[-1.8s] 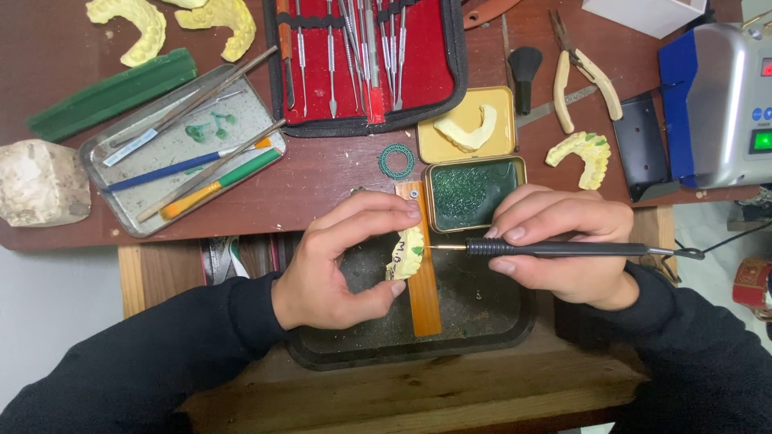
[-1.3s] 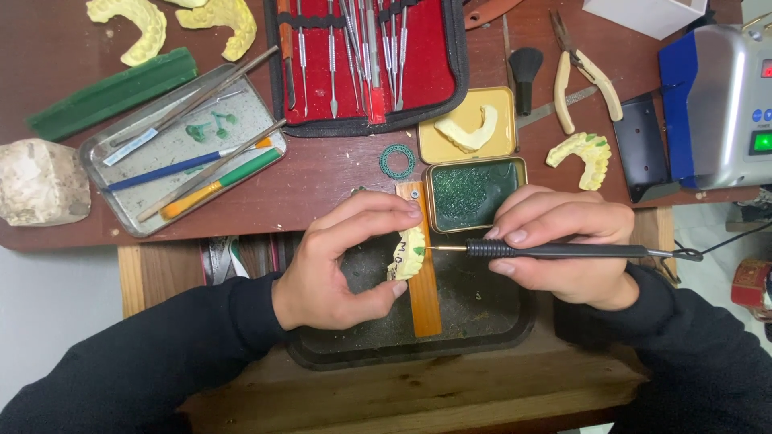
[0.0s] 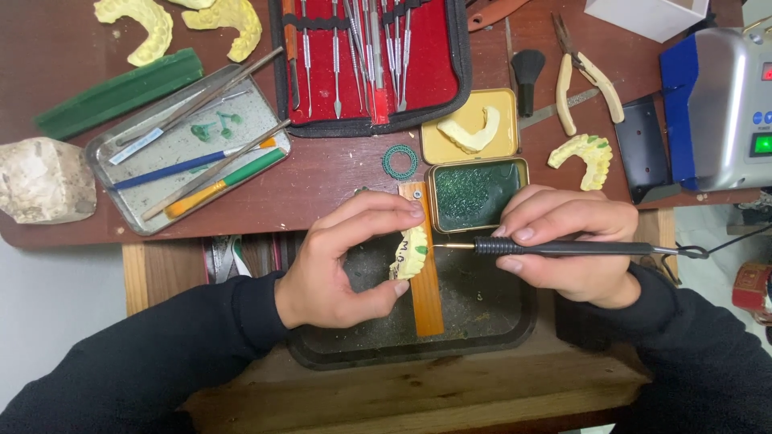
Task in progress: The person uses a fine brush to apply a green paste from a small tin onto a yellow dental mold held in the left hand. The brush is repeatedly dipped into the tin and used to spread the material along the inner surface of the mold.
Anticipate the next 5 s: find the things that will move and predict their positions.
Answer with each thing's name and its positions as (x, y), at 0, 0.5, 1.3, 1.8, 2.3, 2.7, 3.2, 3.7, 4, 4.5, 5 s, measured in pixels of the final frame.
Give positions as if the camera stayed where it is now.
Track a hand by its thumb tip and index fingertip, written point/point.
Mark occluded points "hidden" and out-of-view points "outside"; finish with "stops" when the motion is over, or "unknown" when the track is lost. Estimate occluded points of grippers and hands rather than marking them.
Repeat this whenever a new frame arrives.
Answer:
black corded wax pen with fine tip: (558, 247) (563, 244) (569, 205) (569, 205) (569, 205) (568, 204) (568, 205) (567, 206) (568, 206) (570, 208) (559, 259)
right hand: (506, 264)/(521, 238) (513, 259)/(528, 233) (513, 207)/(526, 192) (512, 206)/(524, 192) (512, 206)/(524, 192) (512, 204)/(525, 190) (513, 204)/(526, 191) (512, 205)/(524, 191) (513, 205)/(526, 192) (514, 206)/(527, 193) (505, 269)/(519, 243)

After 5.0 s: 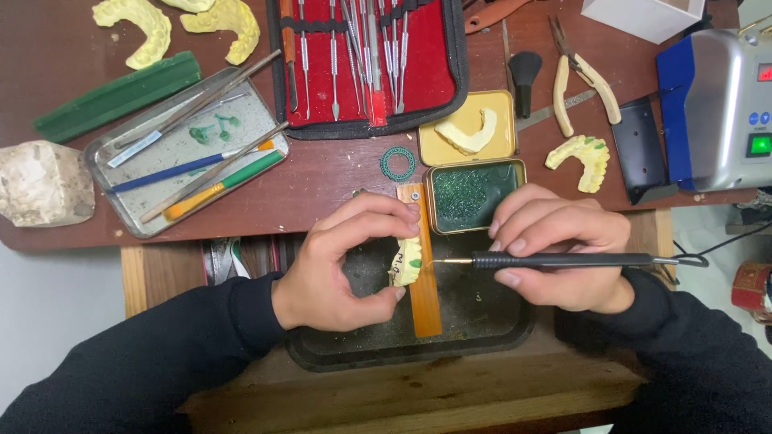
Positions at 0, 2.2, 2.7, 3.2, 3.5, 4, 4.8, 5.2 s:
black corded wax pen with fine tip: (556, 260) (552, 256) (552, 255) (552, 253) (552, 255) (553, 253) (564, 209) (563, 208)
right hand: (504, 271)/(517, 245) (497, 272)/(508, 246) (498, 271)/(511, 245) (498, 270)/(510, 244) (499, 271)/(511, 245) (498, 269)/(512, 242) (508, 209)/(521, 195) (509, 208)/(521, 196)

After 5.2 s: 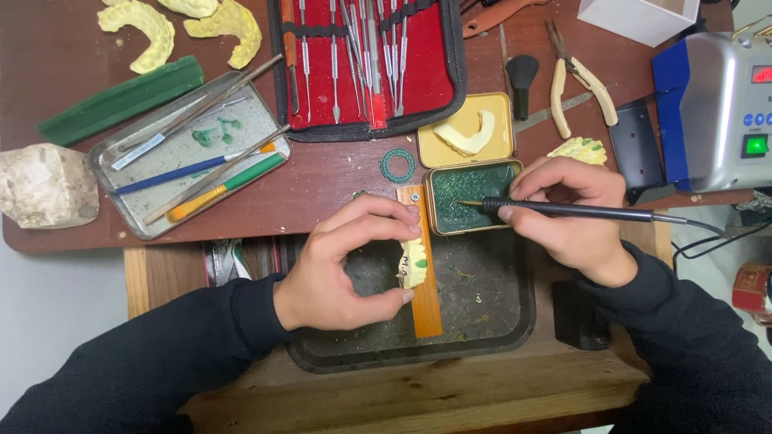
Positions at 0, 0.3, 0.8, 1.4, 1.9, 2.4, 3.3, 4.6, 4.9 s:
black corded wax pen with fine tip: (562, 210) (565, 209) (567, 208) (569, 209) (569, 210) (584, 211) (545, 256) stops
right hand: (508, 210)/(520, 199) (510, 208)/(522, 195) (511, 206)/(524, 195) (513, 206)/(525, 195) (513, 207)/(526, 194) (525, 208)/(543, 195) (490, 272)/(499, 246) stops

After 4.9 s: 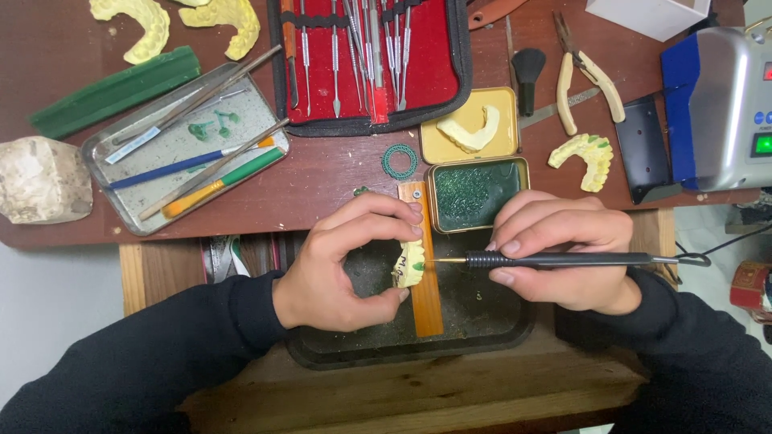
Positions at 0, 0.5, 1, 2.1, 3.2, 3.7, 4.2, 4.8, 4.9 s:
yellow dental mold with black lettering: (410, 263) (411, 263) (410, 262) (410, 263) (377, 250) (411, 231) (405, 235) (411, 243) (411, 243)
black corded wax pen with fine tip: (555, 259) (557, 258) (556, 258) (556, 256) (576, 207) (567, 207) stops
left hand: (395, 288)/(413, 238) (396, 289)/(413, 238) (396, 286)/(413, 238) (397, 289)/(414, 238) (403, 278)/(366, 249) (401, 277)/(395, 253) (406, 274)/(398, 252) (414, 283)/(395, 252) (414, 284)/(394, 246)
right hand: (499, 275)/(509, 249) (499, 274)/(511, 250) (499, 274)/(510, 250) (501, 271)/(512, 248) (520, 204)/(534, 188) (513, 205)/(522, 189) stops

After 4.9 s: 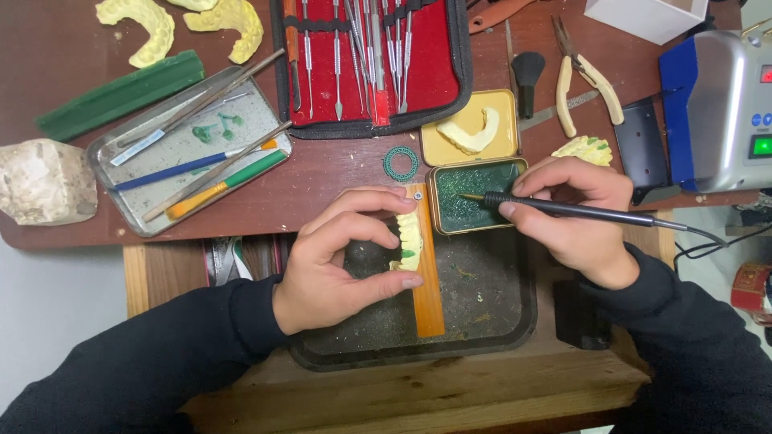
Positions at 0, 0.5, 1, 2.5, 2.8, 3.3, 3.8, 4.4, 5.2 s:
black corded wax pen with fine tip: (564, 210) (563, 209) (563, 210) (549, 258) stops
left hand: (413, 283)/(393, 246) (414, 290)/(411, 222) (416, 294)/(414, 228) stops
right hand: (511, 208)/(522, 194) (509, 208)/(519, 194) (509, 207)/(519, 194) (498, 277)/(511, 249) stops

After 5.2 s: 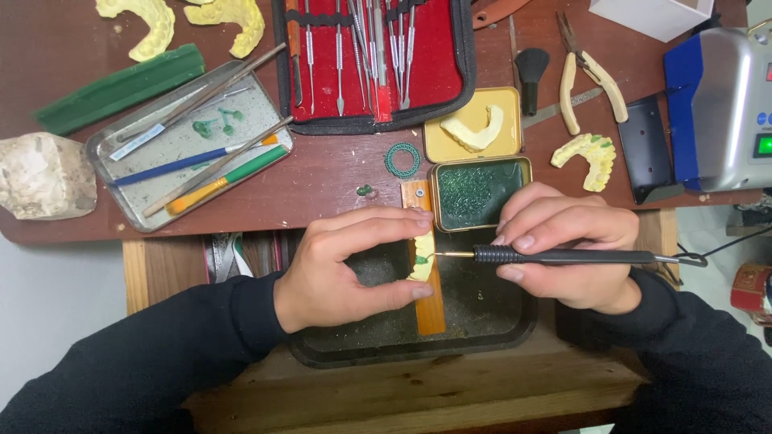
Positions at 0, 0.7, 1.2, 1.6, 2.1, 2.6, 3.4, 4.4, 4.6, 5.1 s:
yellow dental mold with black lettering: (422, 254) (423, 255) (423, 255) (423, 254) (415, 257) (385, 230) (408, 218) (412, 241) stops
black corded wax pen with fine tip: (558, 256) (560, 255) (560, 255) (560, 255) (596, 232) (575, 207) (574, 208) (573, 247) (556, 250) (550, 250)
left hand: (421, 293)/(424, 228) (421, 293)/(424, 227) (420, 294)/(423, 228) (420, 294)/(423, 228) (416, 296)/(417, 222) (385, 277)/(371, 203) (392, 258)/(390, 212) (415, 279)/(415, 226) stops
right hand: (505, 272)/(520, 246) (508, 273)/(522, 246) (508, 272)/(523, 246) (508, 273)/(523, 248) (538, 236)/(558, 216) (518, 205)/(531, 191) (517, 205)/(532, 191) (518, 253)/(536, 229) (500, 262)/(514, 236) (493, 261)/(506, 235)

